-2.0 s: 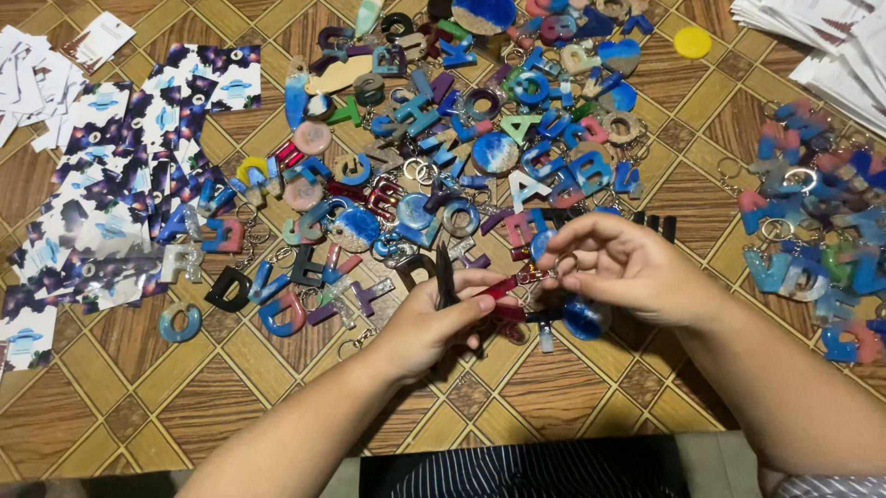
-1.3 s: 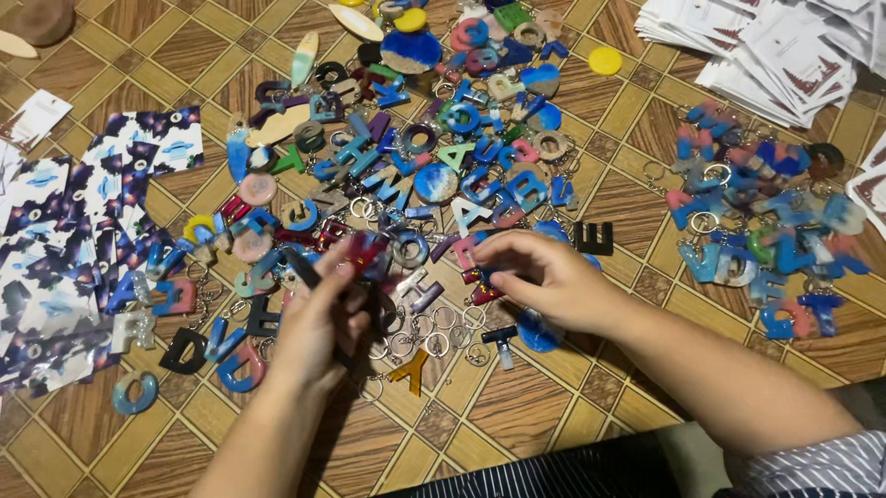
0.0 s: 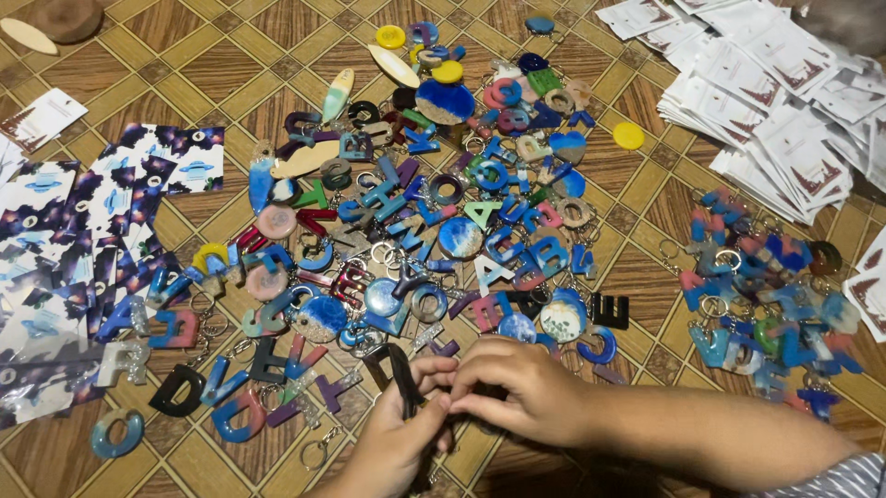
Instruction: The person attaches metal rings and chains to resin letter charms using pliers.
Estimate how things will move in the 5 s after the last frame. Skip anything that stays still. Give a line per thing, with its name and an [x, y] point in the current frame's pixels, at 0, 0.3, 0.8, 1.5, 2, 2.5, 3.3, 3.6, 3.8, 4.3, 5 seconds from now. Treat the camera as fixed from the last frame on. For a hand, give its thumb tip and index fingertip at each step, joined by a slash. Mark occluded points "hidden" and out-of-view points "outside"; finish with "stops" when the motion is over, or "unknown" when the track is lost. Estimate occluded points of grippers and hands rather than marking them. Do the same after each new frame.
black and yellow pliers: [407, 390] [390, 383] [376, 378] [367, 366] [372, 366] [378, 373] [392, 383] [412, 407] [423, 408] [435, 422] [434, 491]
round blue and yellow charm with black back: [540, 24] [540, 24] hidden hidden [537, 25] [567, 106] [381, 451] [414, 490] [435, 487] [467, 476] [430, 458]
metal key ring with chain: hidden hidden hidden hidden hidden [609, 61] [486, 334] [513, 363] [521, 379] [525, 382] [487, 391]
left hand: [449, 397]/[455, 367] [436, 387]/[439, 357] [418, 375]/[424, 357] [399, 395]/[402, 357] [406, 397]/[410, 359] [406, 381]/[425, 332] [422, 369]/[438, 362] [458, 421]/[465, 389] [461, 413]/[475, 397] [476, 437]/[486, 407] [435, 415]/[424, 382]
right hand: [452, 407]/[452, 398] [435, 381]/[438, 381] [424, 369]/[429, 369] [574, 66]/[553, 51] [573, 70]/[569, 47] [630, 44]/[621, 33] [506, 322]/[501, 303] [532, 350]/[527, 334] [537, 367]/[532, 351] [541, 364]/[541, 348] outside/[457, 428]

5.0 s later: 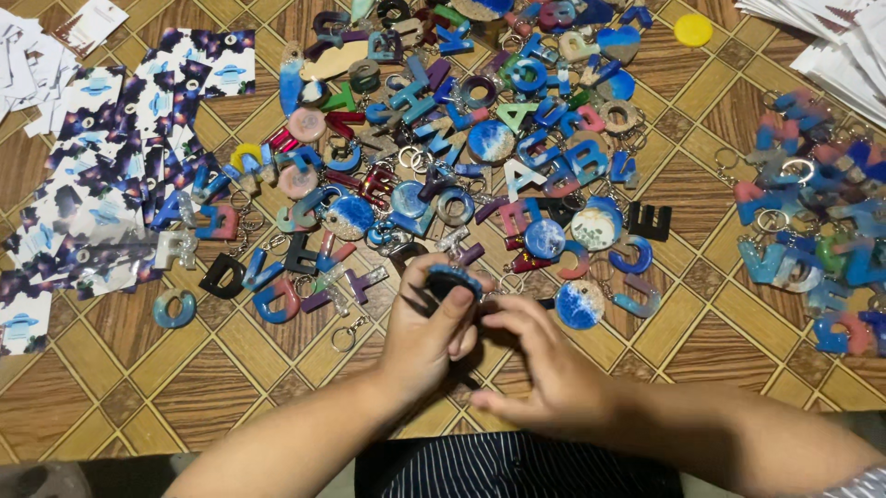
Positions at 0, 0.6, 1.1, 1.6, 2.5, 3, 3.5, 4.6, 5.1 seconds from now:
black and yellow pliers: [460, 362] [481, 357] [513, 358] [564, 275] [539, 293] stops
round blue and yellow charm with black back: [453, 284] [473, 302] [465, 278] [464, 287] [462, 302] [465, 309] [456, 304] [476, 289] [476, 290]
metal key ring with chain: [516, 275] [476, 276] [442, 264] [429, 243] [456, 258] [466, 272] [465, 278] [462, 275] [464, 271]
left hand: [462, 293]/[453, 266] [438, 303]/[472, 281] [451, 291]/[460, 285] [428, 250]/[443, 245] [458, 265]/[468, 268] [459, 264]/[476, 268] [468, 278]/[477, 280] [459, 269]/[445, 270] [459, 271]/[452, 260]
right hand: [475, 404]/[484, 315] [498, 396]/[498, 304] [524, 395]/[507, 289] [575, 319]/[547, 251] [556, 326]/[522, 266] [552, 319]/[530, 277] [549, 325]/[528, 286] [541, 323]/[525, 280] [551, 323]/[531, 283]

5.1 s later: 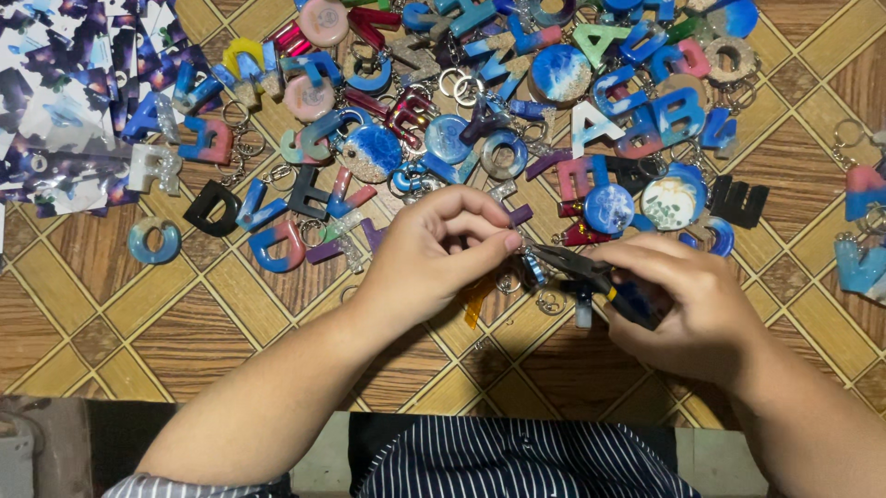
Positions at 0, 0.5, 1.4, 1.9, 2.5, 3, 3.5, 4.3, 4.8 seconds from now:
black and yellow pliers: [598, 279] [595, 283] [602, 288] [600, 288] [605, 297] [607, 298] [611, 301] [613, 295] [660, 295]
round blue and yellow charm with black back: [533, 268] [525, 275] [539, 279] [538, 283] [549, 297] [545, 308] [534, 327] [556, 294] [594, 285]
metal key ring with chain: [521, 242] [524, 244] [536, 250] [534, 252] [539, 260] [543, 267] [544, 281] [546, 268] [552, 278]
left hand: [516, 242]/[507, 226] [518, 244]/[522, 236] [527, 262]/[530, 253] [532, 264]/[534, 258] [533, 264]/[548, 260] [534, 264]/[540, 284] [536, 276]/[544, 295] [539, 274]/[547, 265] [545, 277]/[547, 268]
right hand: [607, 311]/[591, 261] [612, 314]/[588, 267] [623, 322]/[593, 280] [624, 325]/[595, 280] [620, 329]/[586, 296] [620, 323]/[599, 285] [619, 322]/[605, 287] [617, 321]/[595, 291] [590, 293]/[631, 290]

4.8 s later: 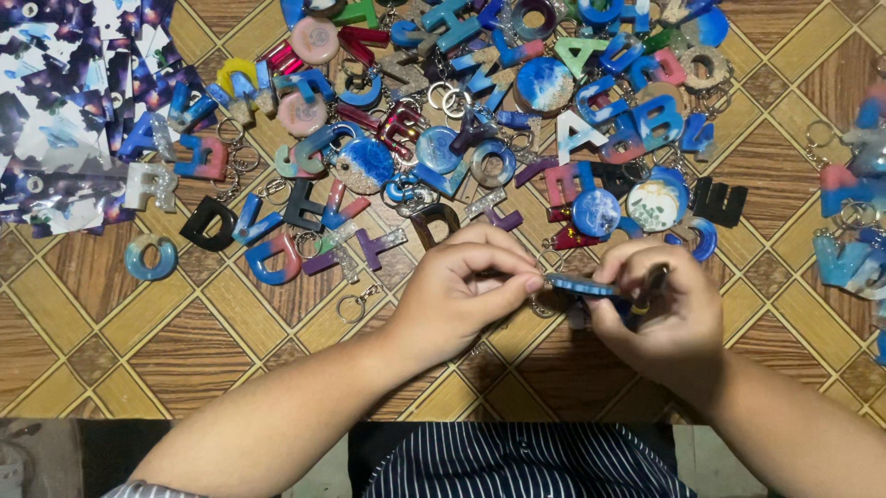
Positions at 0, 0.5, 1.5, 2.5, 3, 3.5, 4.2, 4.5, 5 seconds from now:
black and yellow pliers: [645, 293] [635, 330] [616, 231] [549, 364] [542, 371] [539, 380] [541, 408] stops
round blue and yellow charm with black back: [581, 286] [575, 295] hidden [610, 227] stops
metal key ring with chain: [541, 281] [537, 283] [507, 248] [502, 230] [503, 230] [499, 230] [495, 234] [461, 196] [468, 195]
orange letter Y charm: [463, 313] [463, 313] [463, 313] [463, 313] [463, 313] [463, 313] [463, 313] [454, 322] [440, 328]
left hand: [534, 280]/[535, 272] [536, 289]/[526, 291] [495, 227]/[499, 226] [478, 208]/[475, 210] [475, 203]/[471, 210] [471, 202]/[470, 208] [470, 202]/[463, 209] [424, 164]/[426, 161] [440, 164]/[445, 158]
right hand: [579, 294]/[617, 290] [572, 304]/[614, 315] [603, 245]/[619, 213] [565, 366]/[569, 348] [560, 364]/[570, 359] [559, 372]/[568, 355] [533, 364]/[532, 353] [487, 360]/[474, 346] [453, 330]/[435, 305]

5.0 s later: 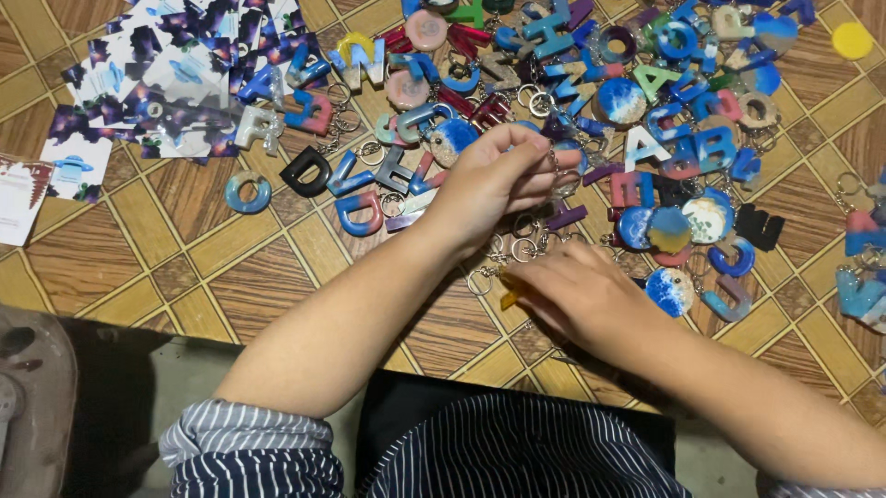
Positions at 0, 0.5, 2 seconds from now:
metal key ring with chain: [561, 174] [575, 216] [547, 142]
orange letter Y charm: [509, 292] [571, 266] [536, 285]
left hand: [546, 141]/[544, 140] [563, 184]/[568, 189] [543, 121]/[543, 120]
right hand: [522, 295]/[509, 270] [599, 256]/[582, 256] [562, 290]/[583, 262]

